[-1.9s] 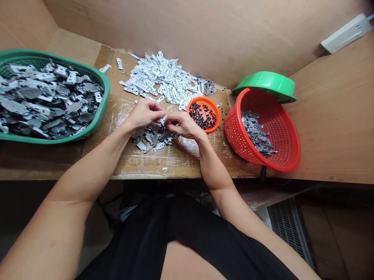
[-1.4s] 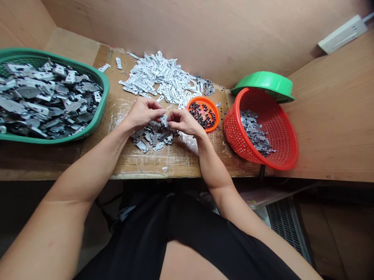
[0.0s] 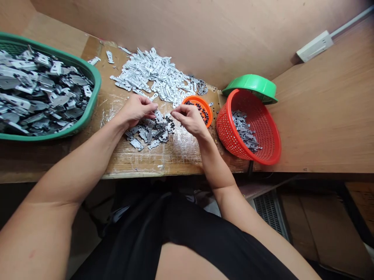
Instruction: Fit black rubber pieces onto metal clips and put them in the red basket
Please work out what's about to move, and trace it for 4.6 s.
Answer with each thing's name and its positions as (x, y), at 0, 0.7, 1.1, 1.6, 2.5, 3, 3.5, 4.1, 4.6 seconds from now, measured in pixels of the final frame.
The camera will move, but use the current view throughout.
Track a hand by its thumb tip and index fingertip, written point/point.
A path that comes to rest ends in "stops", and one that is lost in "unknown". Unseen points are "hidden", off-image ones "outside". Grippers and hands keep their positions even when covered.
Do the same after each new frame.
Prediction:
grey metal clip: (158, 116) (157, 115) (158, 115) (146, 106) (146, 104) (147, 105) (147, 103) (151, 103) (162, 112)
narrow silver metal piece: hidden hidden hidden hidden (169, 115) (151, 107) (149, 105) (152, 104) hidden
left hand: (162, 110)/(152, 107) (159, 109)/(151, 109) (161, 110)/(152, 109) (147, 100)/(139, 99) (146, 97)/(135, 95) (148, 100)/(138, 97) (145, 98)/(141, 99) (157, 91)/(148, 100) (164, 115)/(158, 116)
right hand: (166, 114)/(172, 118) (143, 104)/(160, 112) (145, 107)/(158, 113) (154, 99)/(153, 101) (166, 108)/(171, 113) (144, 101)/(154, 112) (141, 102)/(156, 114) (149, 108)/(159, 113) (163, 112)/(164, 115)

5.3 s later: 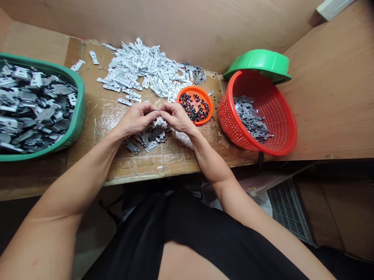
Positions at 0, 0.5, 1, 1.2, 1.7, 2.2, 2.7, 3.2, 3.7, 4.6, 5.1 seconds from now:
grey metal clip: (159, 115) (155, 113) (151, 110) (143, 105) hidden hidden hidden hidden hidden hidden hidden
left hand: (158, 116)/(155, 119) (156, 117)/(155, 119) (158, 113)/(151, 114) (138, 98)/(140, 98) (158, 130)/(157, 127) (147, 118)/(147, 109) (155, 124)/(154, 123) (153, 110)/(143, 105) (156, 106)/(144, 105) (149, 107)/(142, 104) (157, 110)/(149, 110)
right hand: (154, 112)/(162, 118) (148, 117)/(159, 120) (149, 122)/(153, 116) (172, 108)/(173, 109) (188, 109)/(180, 109) (190, 103)/(184, 103) (174, 109)/(173, 109) (145, 115)/(158, 117) (145, 113)/(159, 118) (178, 117)/(174, 121) (145, 103)/(156, 111)

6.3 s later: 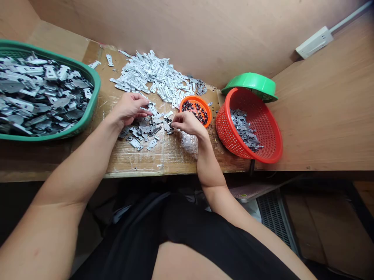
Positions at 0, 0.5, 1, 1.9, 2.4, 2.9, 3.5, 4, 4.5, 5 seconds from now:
grey metal clip: (153, 110) (147, 105) (147, 106) (149, 106) (150, 106) (154, 111) (157, 117) (163, 118) (162, 115) (161, 114)
left hand: (153, 107)/(147, 104) (149, 98)/(138, 98) (148, 102)/(139, 99) (152, 102)/(143, 100) (153, 103)/(143, 100) (155, 107)/(150, 105) (165, 113)/(155, 119) (161, 121)/(158, 125) (162, 122)/(158, 124) (161, 119)/(156, 122)

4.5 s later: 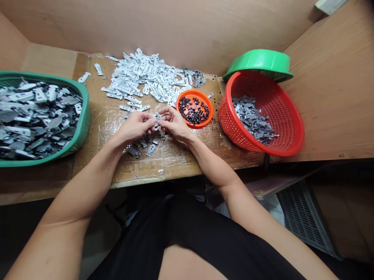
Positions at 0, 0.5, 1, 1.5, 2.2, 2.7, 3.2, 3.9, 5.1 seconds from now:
left hand: (159, 125)/(154, 129) (155, 123)/(152, 127) (158, 122)/(154, 125) (178, 130)/(163, 130) (172, 118)/(161, 123) (167, 126)/(155, 111) (151, 123)/(145, 108) (154, 127)/(152, 125) unknown
right hand: (151, 122)/(160, 115) (148, 121)/(158, 121) (153, 119)/(157, 120) (149, 120)/(144, 116) (150, 111)/(151, 115) (161, 121)/(161, 112) (186, 113)/(183, 115) (189, 110)/(184, 110) (158, 127)/(160, 127)

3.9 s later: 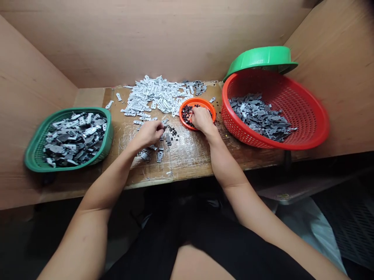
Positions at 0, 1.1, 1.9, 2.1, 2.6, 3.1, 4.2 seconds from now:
grey metal clip: hidden (162, 127) (163, 128) (162, 129) (161, 130) (164, 131) (152, 123)
right hand: (194, 115)/(190, 116) (165, 134)/(166, 133) (167, 133)/(167, 132) (177, 131)/(176, 133) (177, 132)/(175, 136) (160, 129)/(163, 127) unknown

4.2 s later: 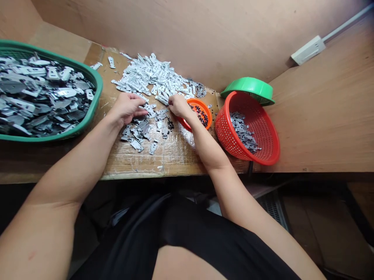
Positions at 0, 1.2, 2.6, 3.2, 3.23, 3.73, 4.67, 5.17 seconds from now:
grey metal clip: (150, 110) (150, 109) (154, 110) (154, 109) (154, 109) (155, 109) (160, 113) (160, 112)
left hand: (148, 105)/(142, 100) (149, 106)/(141, 100) (158, 110)/(151, 103) (158, 109)/(150, 103) (158, 109)/(150, 103) (157, 111)/(154, 106) (166, 118)/(156, 116) (163, 116)/(157, 115)

